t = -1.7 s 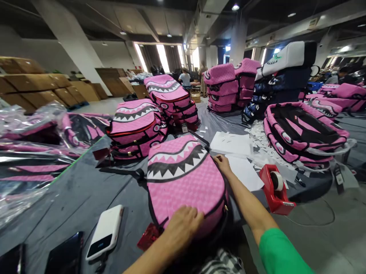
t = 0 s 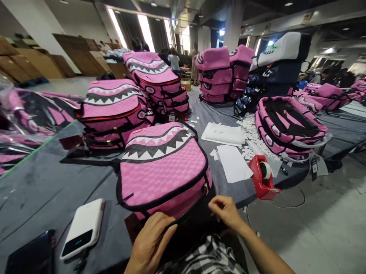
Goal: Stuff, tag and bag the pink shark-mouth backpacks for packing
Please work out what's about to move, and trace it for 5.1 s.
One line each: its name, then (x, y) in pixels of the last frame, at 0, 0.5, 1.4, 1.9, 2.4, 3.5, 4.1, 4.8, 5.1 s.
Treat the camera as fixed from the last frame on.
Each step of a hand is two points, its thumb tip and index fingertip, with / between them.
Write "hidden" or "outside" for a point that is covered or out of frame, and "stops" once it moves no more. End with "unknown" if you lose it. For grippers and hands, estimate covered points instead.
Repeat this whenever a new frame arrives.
long white tissue paper sheet: (234, 163) (233, 162) (267, 149) (218, 207) (191, 240) (171, 246) (191, 241) (205, 213) (196, 224)
left hand: (176, 226)/(178, 223) (191, 230)/(193, 223) unknown
right hand: (208, 202)/(209, 207) (231, 172)/(233, 175) (279, 158)/(277, 160) (223, 244)/(219, 224) (200, 241)/(202, 236) (194, 225)/(181, 224) (212, 229)/(217, 228) (214, 192)/(213, 188) (203, 221)/(201, 208)

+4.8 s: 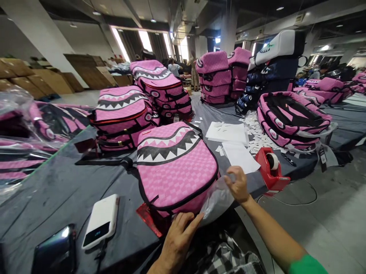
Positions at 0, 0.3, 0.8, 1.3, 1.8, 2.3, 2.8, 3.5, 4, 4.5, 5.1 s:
pink shark-mouth backpack: (177, 169) (177, 169) (180, 168) (177, 168) (170, 160) (173, 159) (173, 163) (175, 166) stops
long white tissue paper sheet: (217, 199) (210, 210) (208, 212) (208, 212) (184, 185) (184, 185) (187, 203) (190, 211) (195, 211) (196, 214) (193, 215)
left hand: (192, 223)/(202, 213) (193, 226)/(204, 217) (198, 222)/(201, 217) (186, 219)/(192, 217) (161, 189)/(164, 186) (149, 192)/(166, 186) (164, 212)/(169, 203) (175, 219)/(177, 221) (183, 217)/(182, 219) (182, 222)/(186, 226) (177, 228)/(180, 230)
right hand: (224, 181)/(223, 178) (215, 209)/(212, 198) (217, 206)/(218, 201) (216, 203)/(217, 198) (198, 181)/(204, 175) (201, 181)/(204, 181) (207, 192)/(201, 199) (203, 198)/(206, 201) (203, 198)/(206, 198) (206, 202)/(208, 204) (208, 199)/(207, 200)

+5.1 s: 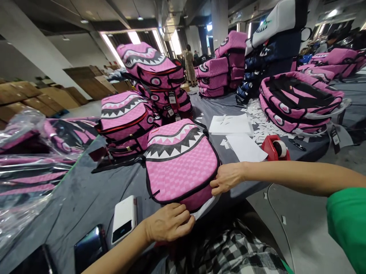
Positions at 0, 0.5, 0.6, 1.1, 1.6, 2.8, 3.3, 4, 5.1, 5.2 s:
pink shark-mouth backpack: (182, 164) (184, 165) (185, 166) (184, 163) (185, 162) (187, 158) (183, 158) (186, 159) (191, 158) (191, 158)
long white tissue paper sheet: (205, 207) (207, 208) (209, 208) (211, 203) (216, 195) (216, 194) (224, 183) stops
piece of clear tape: hidden hidden hidden hidden hidden hidden (297, 164) (297, 167) (224, 192) (224, 192)
left hand: (191, 220)/(194, 221) (191, 227)/(198, 223) (189, 227)/(197, 223) (212, 202)/(209, 210) (220, 201)/(217, 206) (224, 181)/(223, 203) (223, 189)/(224, 191) (225, 191)/(224, 194) (225, 189)/(225, 197) (224, 189)/(225, 197)
right hand: (217, 191)/(217, 192) (228, 191)/(225, 193) (227, 190)/(227, 188) (223, 180)/(224, 186) (227, 181)/(229, 178) (217, 188)/(217, 187) (302, 160)/(300, 163) (298, 163)/(302, 168) (223, 190)/(222, 194) (221, 190)/(220, 192)

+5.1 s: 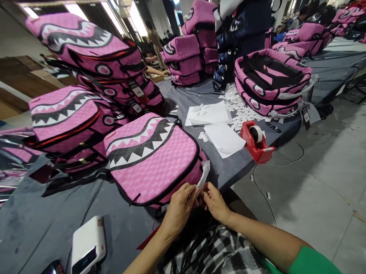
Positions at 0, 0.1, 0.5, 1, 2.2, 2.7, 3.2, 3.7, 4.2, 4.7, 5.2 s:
pink shark-mouth backpack: (156, 161) (156, 162) (155, 161) (157, 161) (167, 158) (134, 174) (149, 170) (139, 176) (134, 181) stops
long white tissue paper sheet: (201, 181) (201, 181) (201, 182) (203, 180) (195, 189) (147, 237) (145, 240) stops
small white tissue paper sheet: hidden hidden hidden hidden hidden hidden (213, 143) (222, 139) (212, 137) (225, 196) (218, 202)
left hand: (199, 189)/(201, 196) (198, 190)/(201, 196) (197, 190)/(201, 187) (193, 202)/(202, 186) (109, 191)/(90, 191) unknown
right hand: (199, 190)/(200, 193) (197, 190)/(199, 190) (201, 197)/(200, 196) (210, 189)/(207, 176) (197, 158)/(201, 161) (45, 184)/(92, 184) (93, 228)/(100, 218) (227, 147)/(230, 148) (218, 137)/(222, 139) (224, 192)/(234, 183) (213, 193)/(221, 193)

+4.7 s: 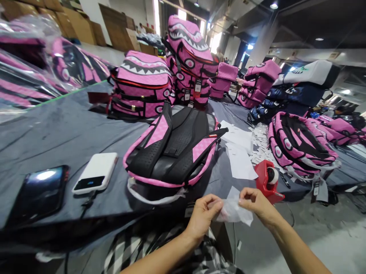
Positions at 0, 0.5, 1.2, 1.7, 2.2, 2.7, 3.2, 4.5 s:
small white tissue paper sheet: (234, 209) (225, 210) (232, 211) (193, 198) (190, 197) (193, 193) (183, 198) (189, 197)
left hand: (228, 205)/(223, 208) (213, 207)/(215, 209) (194, 196)/(193, 206) (203, 210)/(206, 211) (186, 196)/(189, 195) (189, 189)/(187, 189) (184, 195)/(186, 193) (190, 196)/(192, 199)
right hand: (239, 203)/(244, 203) (226, 199)/(226, 205) (230, 187)/(227, 189) (191, 188)/(197, 190) (193, 191)/(198, 189) (195, 180)/(198, 184) (187, 198)/(184, 194) (191, 194)/(189, 193)

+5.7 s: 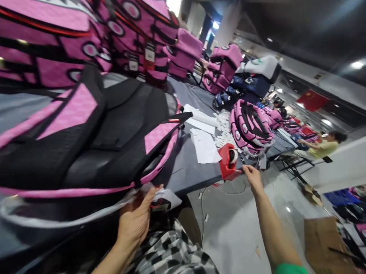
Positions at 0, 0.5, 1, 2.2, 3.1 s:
small white tissue paper sheet: (163, 197) (164, 197) (156, 197) (155, 195) (127, 208)
piece of clear tape: (241, 167) (240, 175) (157, 189) (151, 184) hidden
left hand: (155, 186)/(151, 186) (157, 186)/(151, 187) (158, 186)/(152, 185) (145, 184)/(145, 180) (115, 226)/(114, 214)
right hand: (242, 164)/(242, 169) (241, 170)/(242, 175) (159, 191)/(167, 192) (155, 182)/(154, 178) (130, 204)/(140, 197)

